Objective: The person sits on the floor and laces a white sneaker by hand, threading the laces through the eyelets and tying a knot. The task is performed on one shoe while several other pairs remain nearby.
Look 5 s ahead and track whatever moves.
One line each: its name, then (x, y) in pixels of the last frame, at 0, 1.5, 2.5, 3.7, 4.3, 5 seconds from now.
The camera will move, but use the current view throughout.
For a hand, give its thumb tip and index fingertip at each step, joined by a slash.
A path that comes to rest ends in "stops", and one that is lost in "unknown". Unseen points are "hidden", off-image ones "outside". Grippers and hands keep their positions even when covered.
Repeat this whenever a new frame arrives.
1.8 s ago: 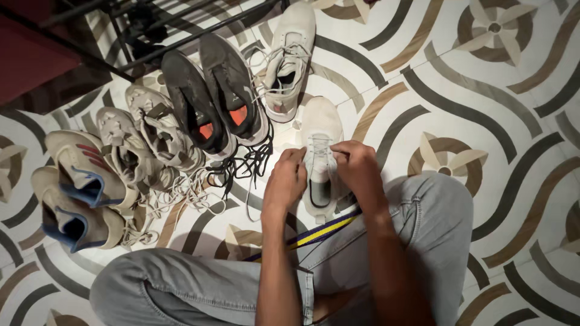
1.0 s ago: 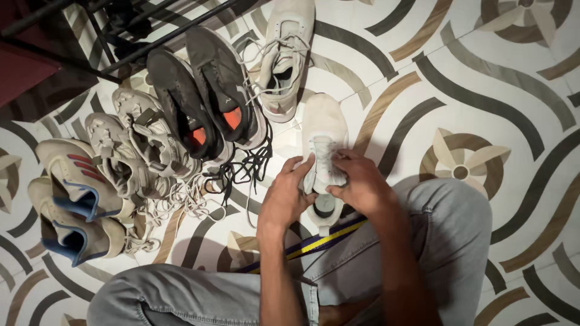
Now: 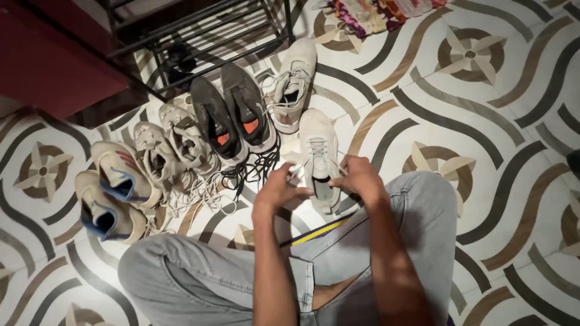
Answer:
left hand: (311, 190)/(296, 163) (269, 153)/(266, 141) (321, 158)/(326, 144) (323, 162)/(326, 154) (321, 161)/(319, 148) (325, 164)/(323, 153)
right hand: (332, 184)/(344, 168) (356, 154)/(358, 128) (331, 163)/(334, 161) (335, 161)/(335, 160) stops

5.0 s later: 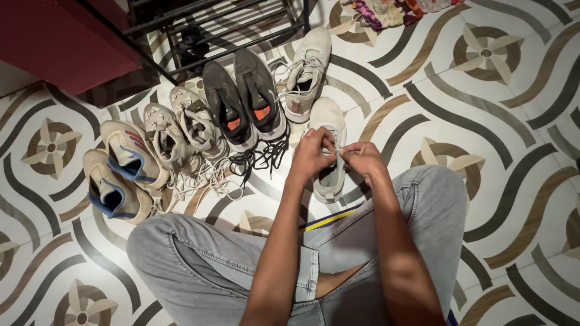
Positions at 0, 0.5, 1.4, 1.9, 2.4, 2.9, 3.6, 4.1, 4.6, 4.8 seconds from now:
left hand: (331, 153)/(329, 141) (332, 149)/(327, 139) (332, 161)/(325, 127) (330, 158)/(319, 127) (324, 154)/(319, 128) (330, 156)/(328, 142) (335, 155)/(337, 147) (331, 155)/(330, 133) (328, 154)/(325, 142) (328, 156)/(325, 138)
right hand: (341, 152)/(341, 153) (342, 151)/(342, 150) (403, 131)/(406, 129) (370, 137)/(379, 116) (374, 147)/(375, 139) (346, 150)/(345, 145) (345, 151)/(346, 145) (348, 150)/(350, 147) (347, 156)/(353, 156) (348, 146)/(352, 140)

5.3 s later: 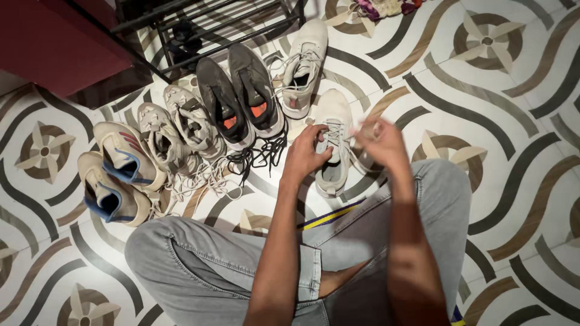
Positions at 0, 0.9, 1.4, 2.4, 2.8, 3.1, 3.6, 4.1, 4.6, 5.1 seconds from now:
white shoelace: (338, 136) (347, 137) (343, 136) (329, 138) (331, 136) (330, 137) (333, 135) (334, 134) (330, 136) (325, 135)
left hand: (331, 150)/(327, 128) (331, 159)/(334, 140) (332, 162)/(327, 148) (322, 148)/(320, 144) (319, 147)/(319, 145) (318, 146)/(318, 145) (320, 147)/(320, 145) (319, 144)/(319, 143) (290, 130)/(294, 132) (248, 119)/(252, 122)
right hand: (354, 134)/(360, 125) (397, 98)/(386, 99) (389, 109)/(393, 91) (338, 134)/(332, 127) (332, 149)/(335, 143) (332, 152)/(335, 145) (329, 151)/(331, 146) (328, 154)/(331, 145) (315, 165)/(327, 168) (312, 166)/(323, 170)

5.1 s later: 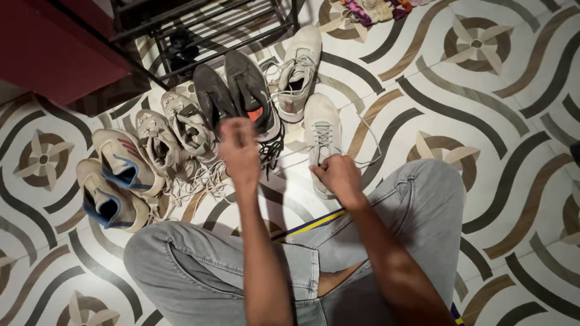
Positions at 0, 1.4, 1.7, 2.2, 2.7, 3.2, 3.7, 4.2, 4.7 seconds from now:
left hand: (247, 124)/(251, 127) (314, 169)/(319, 137) (315, 162)/(318, 147) (317, 162)/(314, 144) (319, 159)/(319, 142) (315, 166)/(303, 150) (284, 140)/(283, 126) (294, 134)/(286, 112) (296, 131)/(300, 116)
right hand: (311, 168)/(322, 172) (332, 157)/(337, 149) (326, 172)/(332, 141) (325, 161)/(332, 144) (329, 152)/(334, 140) (339, 171)/(350, 148) (374, 117)/(377, 111) (357, 127)/(369, 87) (343, 124)/(347, 113)

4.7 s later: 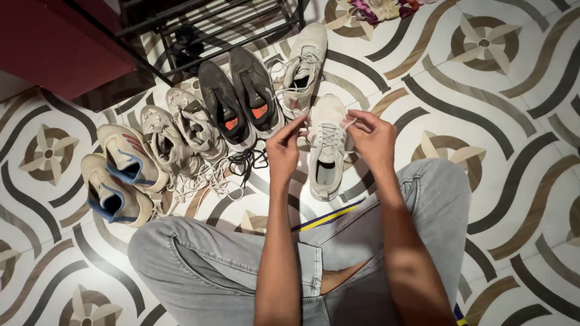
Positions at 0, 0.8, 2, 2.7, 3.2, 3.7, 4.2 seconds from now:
left hand: (298, 128)/(303, 113) (302, 143)/(306, 142) (316, 155)/(325, 147) (334, 155)/(332, 150) (334, 159)/(333, 154) (334, 163)/(329, 138) (338, 173)/(318, 123)
right hand: (346, 122)/(350, 110) (347, 141)/(346, 136) (339, 153)/(341, 150) (339, 153)/(340, 152) (341, 151)/(345, 146) (341, 153)/(345, 149) (355, 144)/(353, 140)

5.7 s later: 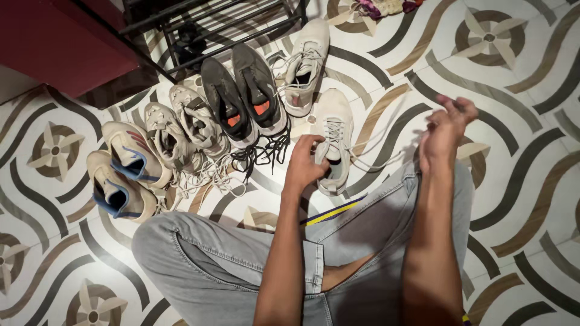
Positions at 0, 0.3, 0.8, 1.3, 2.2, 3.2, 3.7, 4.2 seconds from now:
left hand: (325, 160)/(322, 138) (335, 165)/(334, 137) (344, 158)/(340, 138) (339, 141)/(347, 132) (297, 123)/(296, 118) (319, 155)/(318, 149) stops
right hand: (434, 113)/(461, 96) (395, 113)/(391, 104) (365, 161)/(370, 145) (348, 144)/(349, 137) (348, 121)/(362, 94) (332, 154)/(331, 147) (328, 157)/(332, 152) (327, 155)/(327, 151)

